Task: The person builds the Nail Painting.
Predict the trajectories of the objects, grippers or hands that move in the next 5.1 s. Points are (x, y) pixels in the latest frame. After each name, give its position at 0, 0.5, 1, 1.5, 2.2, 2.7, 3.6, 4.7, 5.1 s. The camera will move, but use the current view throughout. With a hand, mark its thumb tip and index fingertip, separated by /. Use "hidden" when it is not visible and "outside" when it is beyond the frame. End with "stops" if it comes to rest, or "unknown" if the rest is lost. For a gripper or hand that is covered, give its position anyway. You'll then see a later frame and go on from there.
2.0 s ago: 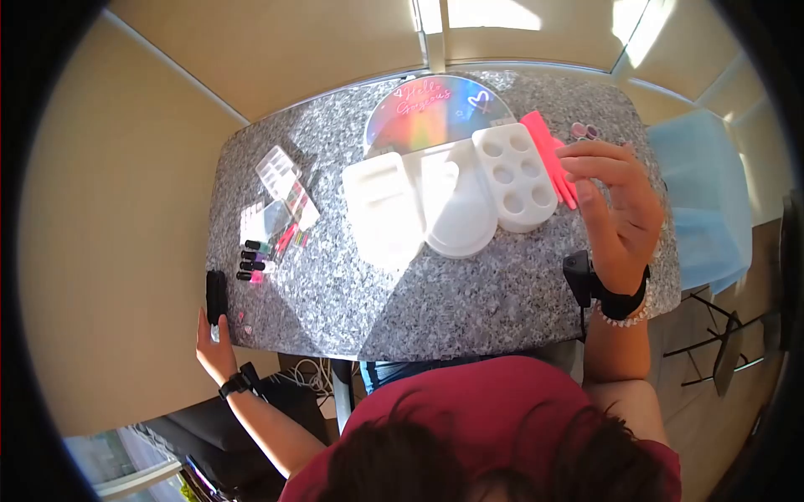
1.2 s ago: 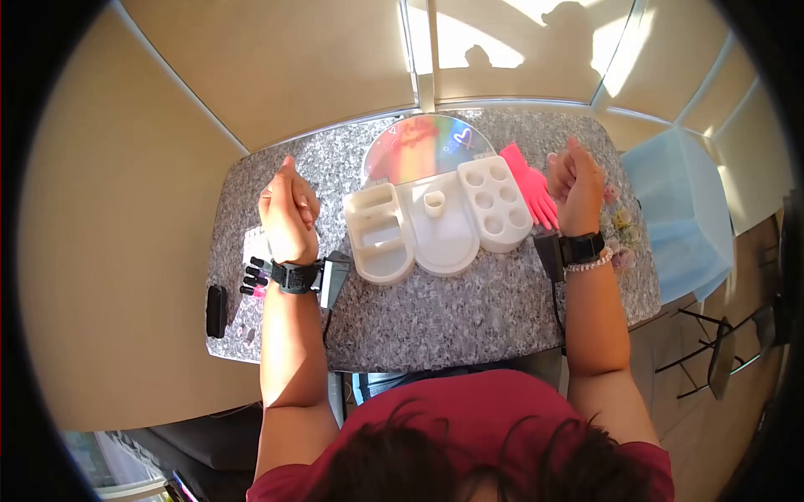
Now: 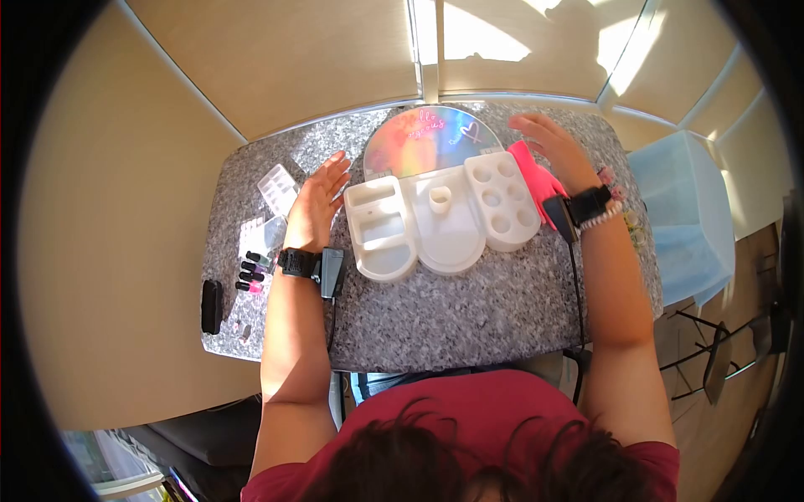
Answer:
pink glitter pot: hidden hidden hidden hidden hidden hidden (543, 142) (478, 162) (478, 162)
left hand: (316, 161)/(339, 149) (372, 157)/(372, 159) (358, 165)/(358, 163) (363, 177)/(362, 173) (363, 184)/(362, 181) (350, 182)/(334, 197) (360, 192)/(367, 185) stops
right hand: (535, 108)/(521, 117) (494, 131)/(491, 117) (501, 137)/(491, 124) (502, 148)/(498, 140) (507, 153)/(510, 148) (529, 147)/(524, 119) (535, 148)/(534, 133) (572, 155)/(577, 150) (503, 153)/(500, 140)

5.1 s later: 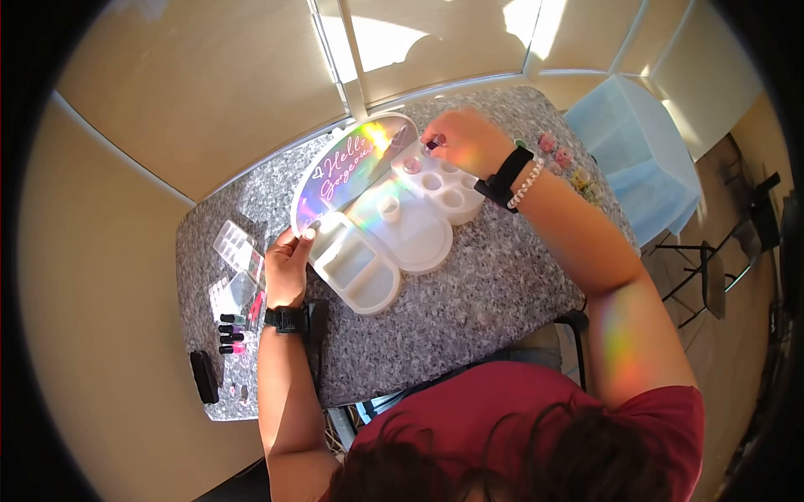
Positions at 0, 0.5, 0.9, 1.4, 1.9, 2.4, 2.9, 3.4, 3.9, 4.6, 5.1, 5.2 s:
teal glitter pot: hidden hidden (481, 127) (434, 178) stops
green glitter pot: hidden hidden hidden (517, 144) (492, 145) (466, 147) (450, 163) stops
silver glitter pot: hidden hidden hidden (527, 157) (527, 157) (527, 157) (527, 157) (523, 153) (450, 194) stops
white glitter pot: hidden hidden hidden hidden hidden hidden hidden hidden (525, 152) (494, 165) (470, 176) (468, 178)
right hand: (434, 150)/(428, 137) (486, 130)/(480, 116) (474, 140)/(474, 123) (435, 187)/(426, 172) (509, 137)/(511, 126) (465, 155)/(462, 141) (453, 171)/(446, 157) (527, 158)/(515, 145) (455, 198)/(450, 186) (523, 146)/(528, 133) (475, 178)/(469, 162) (473, 185)/(467, 170)

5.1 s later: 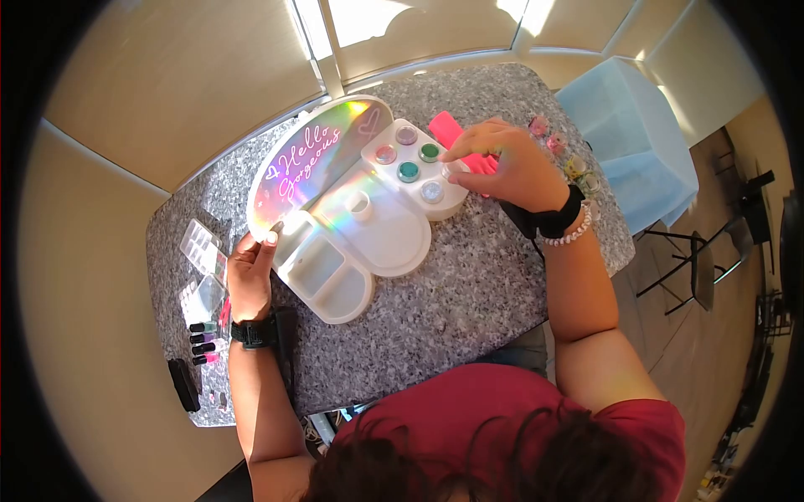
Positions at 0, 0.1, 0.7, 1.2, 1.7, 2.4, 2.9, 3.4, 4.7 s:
holographic Hello Gorgeous sign: (313, 157) (313, 157) (311, 158) (316, 155) (314, 140) stops
hot pink nail polish bottle: (205, 359) (205, 359) (205, 359) (205, 359) (205, 359) (206, 359) (314, 293) (312, 283) (296, 268)
left hand: (269, 235)/(273, 222) (270, 235)/(274, 221) (269, 236)/(272, 223) (267, 229)/(256, 204) (180, 355)/(163, 350) (199, 368)/(184, 360) (309, 302)/(304, 286) (301, 291)/(300, 278) (193, 346)/(189, 343)
right hand: (457, 171)/(450, 152) (455, 178)/(448, 161) (452, 177)/(445, 159) (456, 179)/(451, 158) (429, 174)/(421, 151) (453, 179)/(450, 161) (449, 185)/(430, 176) (438, 200)/(423, 180) (452, 189)/(444, 166)

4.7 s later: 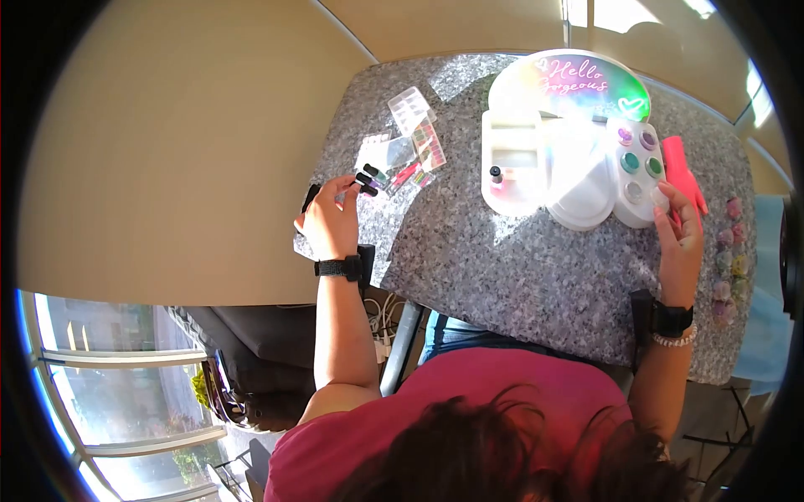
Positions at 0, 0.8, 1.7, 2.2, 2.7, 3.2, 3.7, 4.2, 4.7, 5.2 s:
light pink nail polish bottle: (368, 184) (509, 179) (505, 172) stops
purple nail polish bottle: (371, 181) (371, 181) (371, 179) (507, 177) (524, 179) (518, 173) stops
mint green nail polish bottle: (376, 174) (376, 174) (376, 174) (376, 174) (376, 174) (376, 174) (376, 174) (376, 174) (375, 169) (486, 171)
left hand: (355, 183)/(351, 179) (506, 176)/(512, 169) (363, 174)/(358, 169) (493, 174)/(490, 161) (518, 180)/(521, 165) (519, 185)/(519, 157) (517, 187)/(517, 152) (523, 185)/(519, 158) (383, 164)/(363, 162) (471, 168)/(471, 147)

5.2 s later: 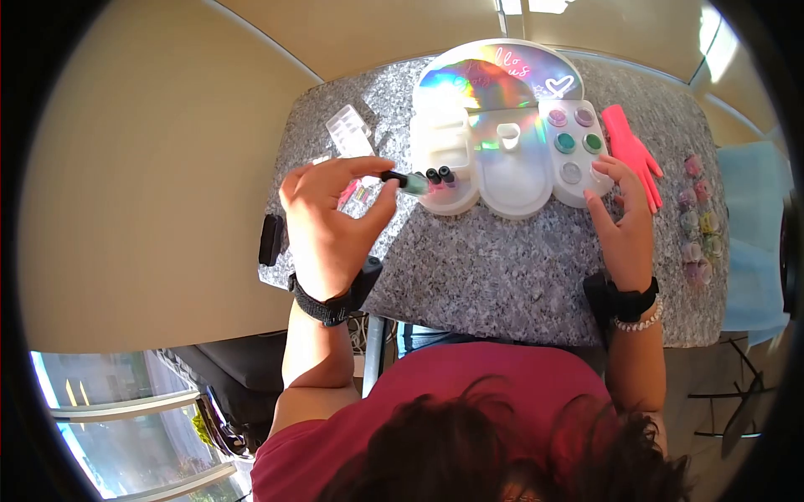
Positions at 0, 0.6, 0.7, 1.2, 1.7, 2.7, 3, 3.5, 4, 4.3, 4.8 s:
mint green nail polish bottle: (407, 182) (455, 176) (455, 173) (473, 180) stops
white nail polish bottle: (320, 215) (320, 215) (320, 215) (320, 215) (432, 200) (455, 199) stops
pink tweezers: (347, 195) (347, 195) (347, 195) (347, 195) (347, 193) (348, 190) (416, 205) (466, 187) (455, 193) (495, 203) (495, 203)
left hand: (389, 183)/(385, 164) (456, 176)/(459, 165) (455, 175)/(459, 161) (325, 214)/(308, 202) (434, 207)/(425, 191) (339, 197)/(333, 190) (397, 216)/(391, 211) (402, 196)/(379, 168) (414, 209)/(393, 171) (420, 217)/(405, 178) (406, 171)/(387, 138)
right hand: (591, 192)/(599, 165) (590, 194)/(600, 166) (590, 194)/(599, 165) (590, 194)/(597, 165) (592, 193)/(599, 163) (618, 176)/(621, 152) (483, 210)/(478, 176) (477, 188)/(484, 179) (479, 193)/(485, 191) (536, 185)/(541, 160) (700, 202)/(712, 182)

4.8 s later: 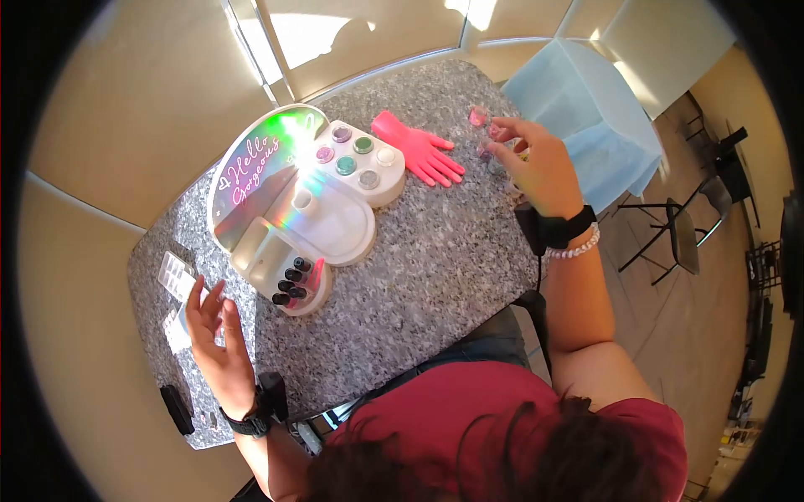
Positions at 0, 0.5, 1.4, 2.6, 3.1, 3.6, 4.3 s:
small jar of dark beads: (534, 166) (534, 166) (534, 166) hidden hidden (429, 278) (415, 276)
small jar of yellow beads: (519, 151) (519, 151) hidden (431, 273) (427, 275) (425, 276) (414, 275)
left hand: (226, 297)/(200, 274) (260, 286)/(253, 260) (392, 271)/(388, 245) (416, 293)/(416, 279) (416, 292)/(413, 275) (415, 289)/(417, 275) (408, 285)/(404, 268)
right hand: (491, 145)/(495, 119) (551, 177)/(553, 167) (481, 197)/(474, 179) (438, 280)/(435, 264) (438, 284)/(427, 268) (433, 292)/(418, 258) (503, 114)/(503, 100)

